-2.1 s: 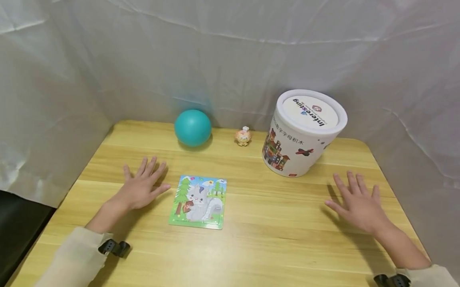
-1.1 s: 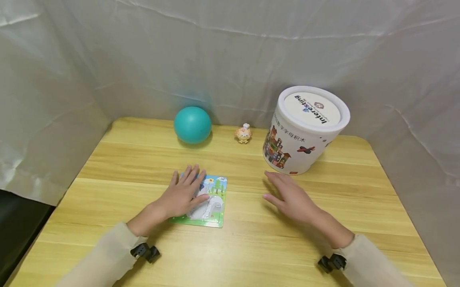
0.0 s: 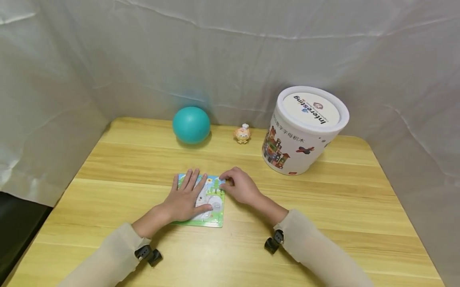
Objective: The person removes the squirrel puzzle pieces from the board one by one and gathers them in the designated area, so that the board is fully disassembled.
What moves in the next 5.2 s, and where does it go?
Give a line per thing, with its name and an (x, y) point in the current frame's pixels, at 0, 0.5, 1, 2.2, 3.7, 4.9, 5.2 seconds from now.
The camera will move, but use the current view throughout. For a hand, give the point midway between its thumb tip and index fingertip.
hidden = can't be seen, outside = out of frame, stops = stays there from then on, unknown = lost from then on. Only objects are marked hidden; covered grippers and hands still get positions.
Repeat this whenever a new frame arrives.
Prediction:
puzzle piece with small trees and sky: (216, 187) (216, 187) (215, 185) (230, 183) (312, 191) stops
right hand: (221, 182) (220, 181) (221, 181) (236, 176) (315, 182) (302, 184) (284, 186)

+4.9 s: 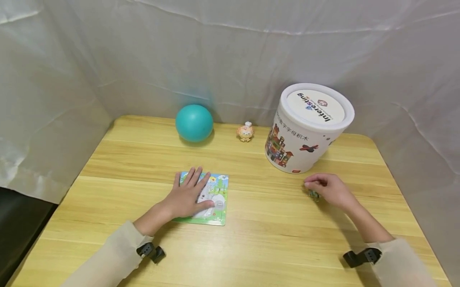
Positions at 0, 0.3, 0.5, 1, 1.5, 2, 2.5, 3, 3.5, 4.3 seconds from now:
puzzle piece with sky and squirrel ear: hidden (204, 182) (204, 182) (204, 182) (204, 182) (204, 182) (204, 181) (203, 180) (205, 180) (244, 182)
left hand: (213, 187) (209, 185) (202, 184) unknown
right hand: (306, 183) (287, 185) (271, 186) (232, 183) (215, 184) (214, 184) (213, 183) (213, 182) (215, 180) (255, 182)

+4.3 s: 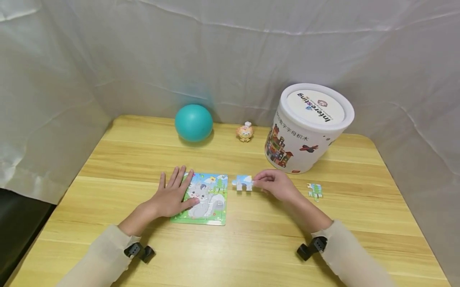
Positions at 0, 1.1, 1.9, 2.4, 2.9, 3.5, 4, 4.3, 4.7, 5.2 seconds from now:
puzzle piece with sky and squirrel ear: (244, 183) (294, 186) stops
right hand: (255, 183) (305, 186) (304, 185) (274, 185) (231, 185) (203, 184) (197, 187) stops

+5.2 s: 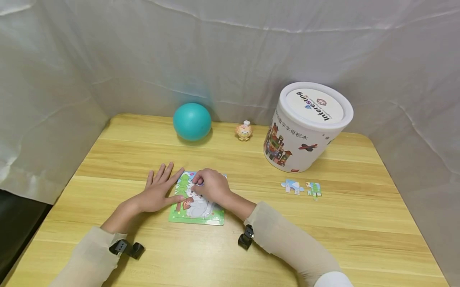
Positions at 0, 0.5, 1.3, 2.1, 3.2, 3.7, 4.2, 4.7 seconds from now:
puzzle piece with green treetop: (185, 181) (188, 179) (243, 182) (270, 184) stops
right hand: (195, 187) (199, 184) (249, 187) (277, 188) (229, 188) (220, 193) stops

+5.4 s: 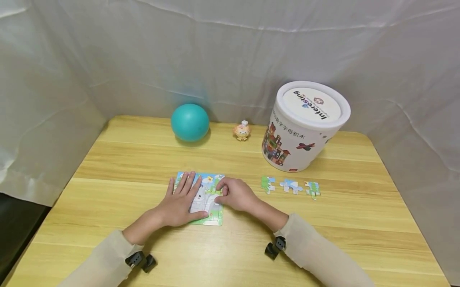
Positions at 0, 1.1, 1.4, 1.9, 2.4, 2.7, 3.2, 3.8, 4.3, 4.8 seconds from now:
puzzle piece with squirrel tail: (212, 199) (212, 198) (212, 198) (216, 195) (243, 193) (261, 191) (294, 195) (318, 209) stops
right hand: (217, 196) (218, 193) (218, 193) (224, 189) (250, 189) (269, 187) (300, 190) (323, 203) (323, 207) (320, 202)

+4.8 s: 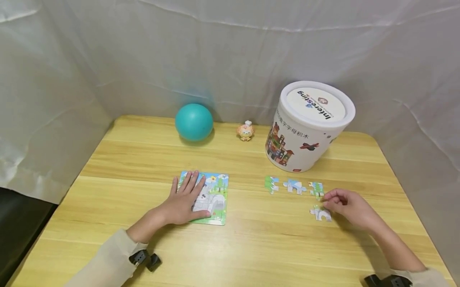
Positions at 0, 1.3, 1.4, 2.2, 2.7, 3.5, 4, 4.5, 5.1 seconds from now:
puzzle piece with squirrel face: (203, 196) (203, 196) (203, 196) (203, 196) (201, 195) (199, 194) (200, 193) (207, 191) (235, 189)
left hand: (208, 194) (196, 192) (197, 192) unknown
right hand: (324, 202) (233, 191) (225, 191) (208, 190) (207, 188) (204, 188) (205, 188) (213, 184) (240, 184)

